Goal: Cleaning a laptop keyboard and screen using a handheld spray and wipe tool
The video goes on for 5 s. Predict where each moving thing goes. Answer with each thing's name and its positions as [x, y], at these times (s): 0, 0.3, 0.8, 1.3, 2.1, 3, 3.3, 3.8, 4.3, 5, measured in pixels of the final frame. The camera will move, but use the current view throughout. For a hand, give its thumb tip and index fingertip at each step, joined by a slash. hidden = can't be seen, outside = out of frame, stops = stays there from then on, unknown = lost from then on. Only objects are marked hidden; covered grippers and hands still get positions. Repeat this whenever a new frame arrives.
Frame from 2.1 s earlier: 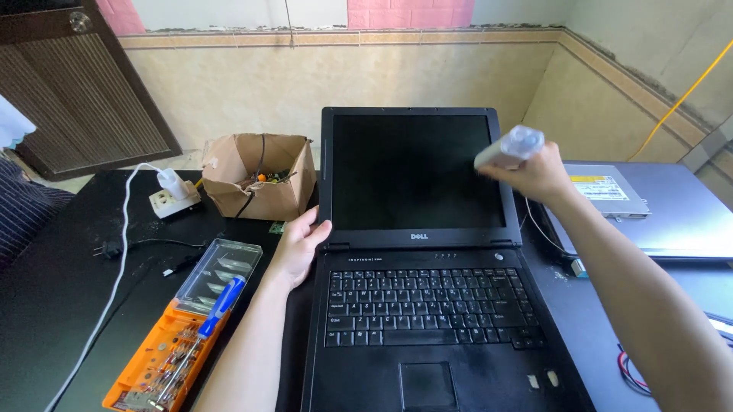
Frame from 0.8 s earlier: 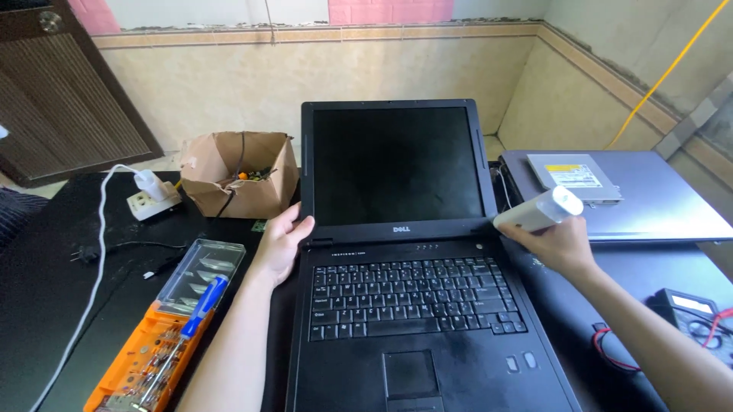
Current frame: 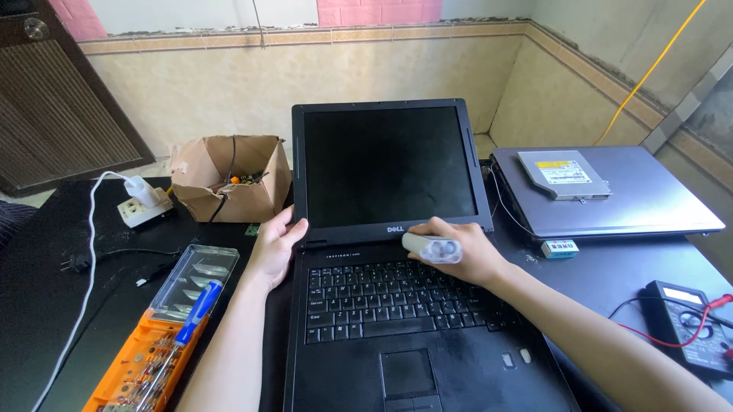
white cleaning brush tool with clear cap: [428, 247] [385, 252] [351, 258] [367, 271] [382, 244] [449, 196] [500, 199] [512, 200] [454, 204] [451, 184]
right hand: [413, 253]/[418, 236] [377, 258]/[375, 239] [345, 263]/[344, 242] [355, 287]/[346, 252] [379, 254]/[374, 218] [436, 223]/[447, 210] [483, 219]/[491, 206] [505, 221]/[511, 207] [453, 226]/[452, 207] [436, 209]/[454, 195]

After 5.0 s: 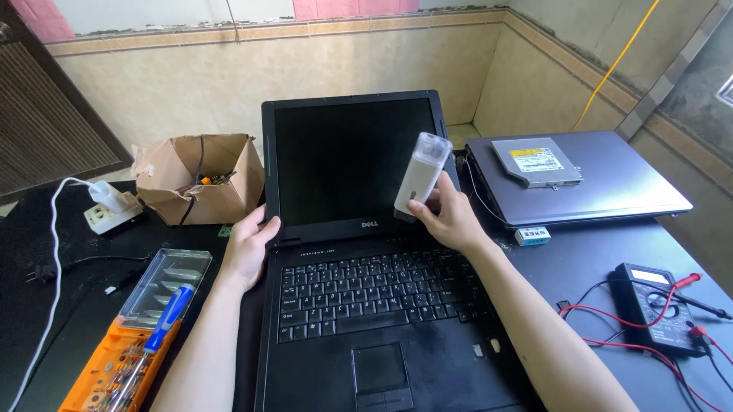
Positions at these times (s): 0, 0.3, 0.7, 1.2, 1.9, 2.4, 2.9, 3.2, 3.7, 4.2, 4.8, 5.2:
white cleaning brush tool with clear cap: [420, 177] [416, 186] [408, 190] [416, 172] [411, 168] [396, 175] [386, 177] [381, 178] [377, 180] [354, 180] [284, 187] [283, 186]
right hand: [406, 203]/[424, 187] [400, 206]/[421, 191] [398, 213]/[408, 210] [406, 197]/[425, 164] [415, 200]/[408, 172] [416, 224]/[396, 182] [409, 223]/[396, 185] [407, 231]/[390, 188] [393, 223]/[387, 191] [336, 202]/[356, 147] [263, 203]/[297, 151] [264, 199]/[295, 142]

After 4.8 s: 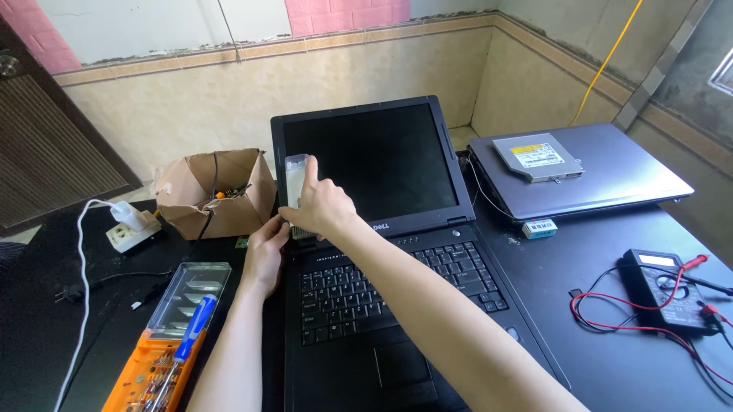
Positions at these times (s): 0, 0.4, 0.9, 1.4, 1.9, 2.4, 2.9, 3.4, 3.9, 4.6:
white cleaning brush tool with clear cap: [299, 195] [298, 194] [317, 195] [383, 185] [423, 178] [427, 179] [417, 189] [427, 187] [385, 205] [382, 211]
left hand: [293, 220]/[291, 207] [290, 219]/[292, 208] [291, 222]/[294, 209] [289, 224]/[290, 208] [290, 225]/[289, 210] [291, 225]/[290, 209] [294, 221]/[293, 206] [293, 224]/[298, 208] [306, 215]/[289, 200] [403, 272]/[401, 200]
right hand: [280, 211]/[310, 160] [281, 207]/[307, 152] [296, 212]/[322, 157] [361, 203]/[391, 149] [419, 202]/[415, 141] [447, 193]/[416, 148] [435, 173]/[378, 175] [460, 182]/[375, 159] [405, 204]/[367, 198] [397, 211]/[372, 205]

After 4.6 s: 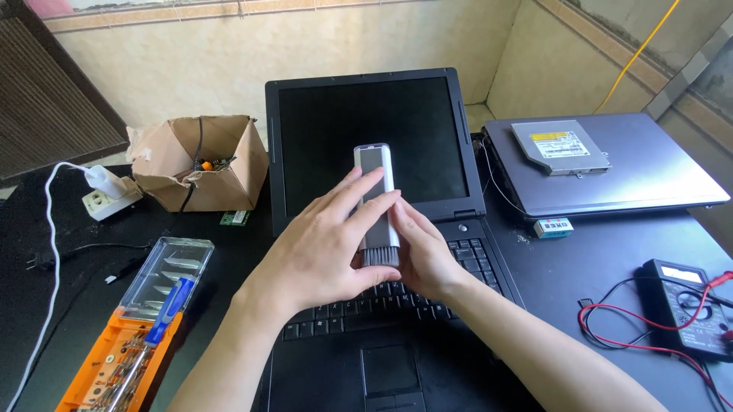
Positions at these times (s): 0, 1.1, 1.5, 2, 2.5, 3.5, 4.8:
white cleaning brush tool with clear cap: [377, 203] [380, 198] [374, 207] [393, 224] [406, 224] [388, 186] [369, 206]
left hand: [396, 276]/[400, 193] [397, 265]/[398, 189] [392, 272]/[393, 194] [383, 276]/[412, 208] [396, 291]/[407, 219] [372, 241]/[370, 181] [384, 248]/[367, 186]
right hand: [395, 204]/[367, 193] [394, 203]/[365, 184] [385, 208]/[357, 197] [397, 221]/[362, 218] [389, 223]/[382, 212] [378, 230]/[378, 184] [378, 237]/[364, 195]

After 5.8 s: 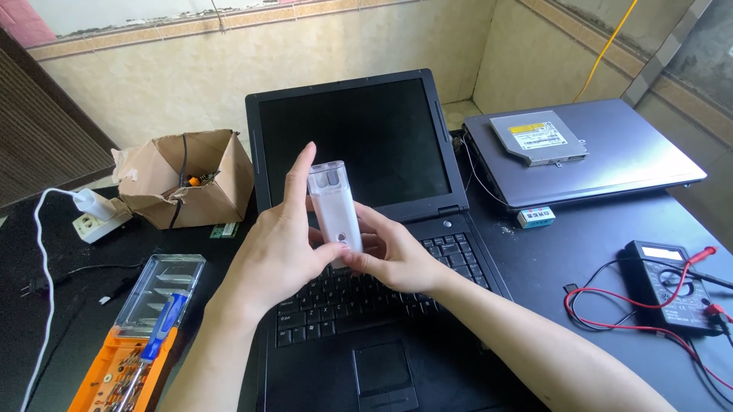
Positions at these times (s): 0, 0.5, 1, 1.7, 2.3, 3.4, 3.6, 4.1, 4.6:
white cleaning brush tool with clear cap: [337, 212] [333, 211] [320, 201] stops
left hand: [348, 257]/[314, 149] [347, 251]/[328, 166] [333, 223]/[297, 150] [344, 244]/[306, 152] [349, 257]/[302, 139] [345, 243]/[304, 147] stops
right hand: [342, 261]/[332, 203] [340, 267]/[325, 222] [339, 263]/[327, 228] [342, 267]/[324, 236] stops

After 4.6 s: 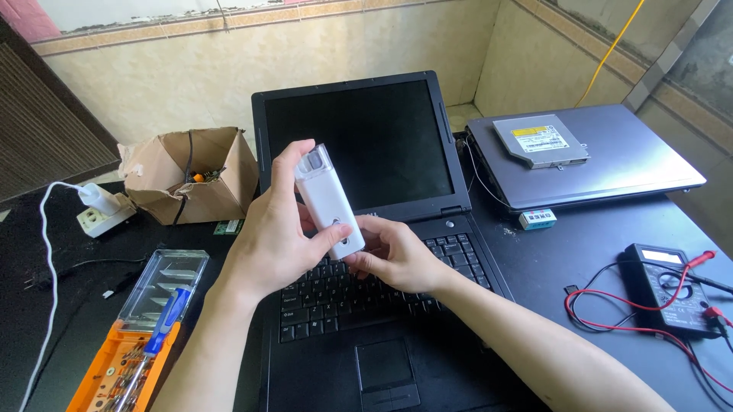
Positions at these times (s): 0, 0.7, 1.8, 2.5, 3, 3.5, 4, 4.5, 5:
left hand: [350, 237]/[316, 148] [349, 234]/[316, 149] [352, 219]/[307, 143] [355, 226]/[311, 143] [339, 200]/[309, 143] [346, 213]/[305, 146] [342, 215]/[307, 147] [338, 203]/[289, 139] [343, 212]/[296, 143]
right hand: [347, 262]/[333, 232] [347, 261]/[336, 231] [359, 233]/[349, 209] [361, 228]/[354, 202] [363, 231]/[355, 200] [362, 231]/[354, 200] [362, 231]/[353, 206] [367, 233]/[352, 208] [363, 242]/[342, 213]

